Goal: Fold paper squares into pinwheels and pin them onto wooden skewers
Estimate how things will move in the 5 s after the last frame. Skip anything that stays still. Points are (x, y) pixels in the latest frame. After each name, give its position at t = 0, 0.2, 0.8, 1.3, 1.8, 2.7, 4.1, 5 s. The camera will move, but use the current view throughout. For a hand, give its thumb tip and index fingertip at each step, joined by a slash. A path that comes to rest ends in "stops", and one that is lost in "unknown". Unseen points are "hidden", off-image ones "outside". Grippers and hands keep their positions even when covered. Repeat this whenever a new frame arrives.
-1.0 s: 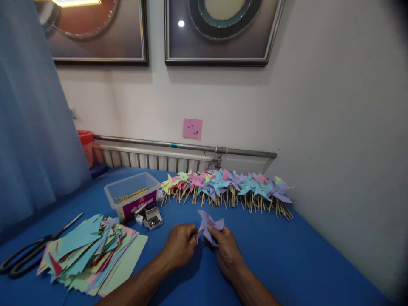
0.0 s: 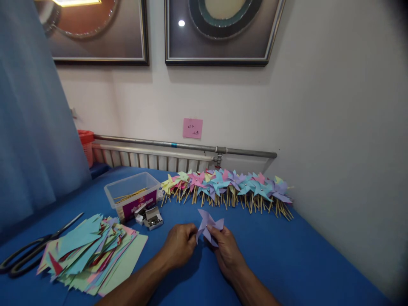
purple paper pinwheel on a wooden skewer: (208, 226) (208, 226) (208, 227) (207, 227) (207, 227) (207, 227) (208, 227) (217, 220)
right hand: (206, 224)/(207, 223) (206, 224)/(207, 224) (206, 224)/(207, 222) (206, 224)/(207, 222) (206, 224)/(206, 222) (206, 224)/(207, 222) (207, 224)/(208, 223) (215, 218)/(218, 218)

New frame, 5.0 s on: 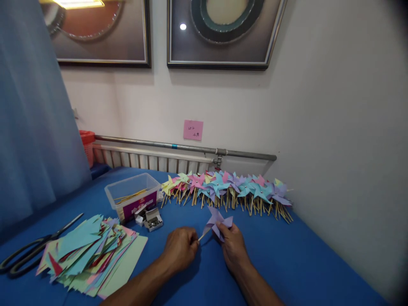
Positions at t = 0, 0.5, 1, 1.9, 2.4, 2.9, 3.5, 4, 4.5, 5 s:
purple paper pinwheel on a wooden skewer: (217, 222) (217, 222) (207, 209) (204, 206) (205, 209) (205, 207) (205, 205) (194, 199) (198, 180) (196, 182)
left hand: (195, 241)/(197, 245) (195, 245)/(197, 248) (190, 234)/(192, 238) (188, 231)/(190, 234) (188, 234)/(190, 237) (188, 232)/(190, 235) (188, 231)/(190, 235) (184, 224)/(184, 229) (191, 199)/(191, 201) (192, 205)/(192, 207)
right hand: (216, 220)/(218, 219) (216, 219)/(218, 218) (216, 217)/(216, 219) (210, 223)/(208, 217) (222, 215)/(225, 207) (215, 220)/(214, 213) (201, 232)/(199, 222) (201, 230)/(198, 230) stops

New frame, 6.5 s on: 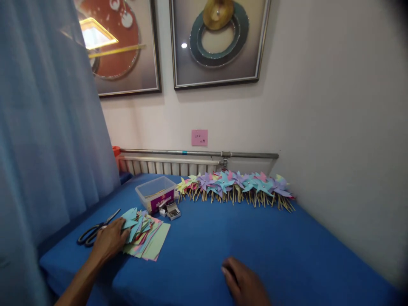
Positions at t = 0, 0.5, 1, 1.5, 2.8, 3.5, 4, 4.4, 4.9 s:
light blue paper square: (129, 218) (127, 221) (178, 247) (213, 253) (216, 234) (217, 235) (214, 235) stops
left hand: (126, 228)/(125, 221) (121, 225)/(123, 224) (172, 236)/(173, 242) (209, 242)/(208, 247) (207, 231)/(211, 234) (209, 233)/(212, 237) (210, 233)/(207, 236) stops
right hand: (223, 265)/(223, 273) (231, 275)/(228, 282) (228, 272)/(226, 277) (215, 248)/(213, 244) (216, 227)/(214, 231) (214, 231)/(213, 229) unknown

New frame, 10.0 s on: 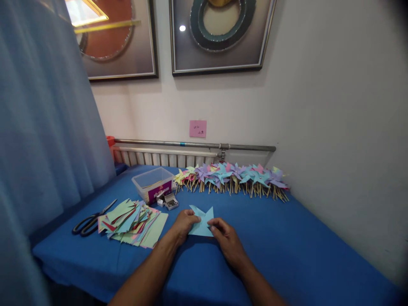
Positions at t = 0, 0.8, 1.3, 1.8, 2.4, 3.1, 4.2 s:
left hand: (202, 220)/(199, 219) (202, 220)/(199, 220) (205, 222)/(202, 222) (205, 221)/(200, 223) (207, 222)/(200, 223) (208, 221)/(201, 222) (210, 220)/(206, 221)

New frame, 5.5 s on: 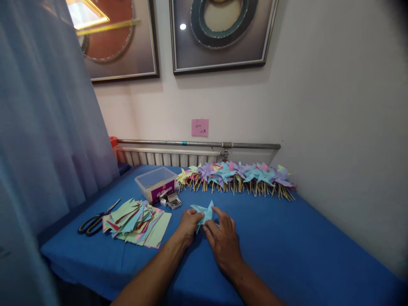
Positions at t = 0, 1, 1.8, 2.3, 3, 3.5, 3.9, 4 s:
light blue paper square: (205, 215) (210, 216) (212, 220) (212, 221) (218, 212) stops
left hand: (207, 213)/(202, 215) (210, 216)/(206, 221) (210, 218)/(206, 221) (211, 218)/(206, 222) (211, 220)/(209, 223) (175, 200)/(175, 201) (174, 202)/(172, 204) (174, 203)/(173, 206)
right hand: (207, 226)/(204, 226) (212, 220)/(213, 226) (212, 217)/(211, 218) (212, 218)/(211, 219) (218, 210)/(218, 212) (217, 210)/(215, 210) stops

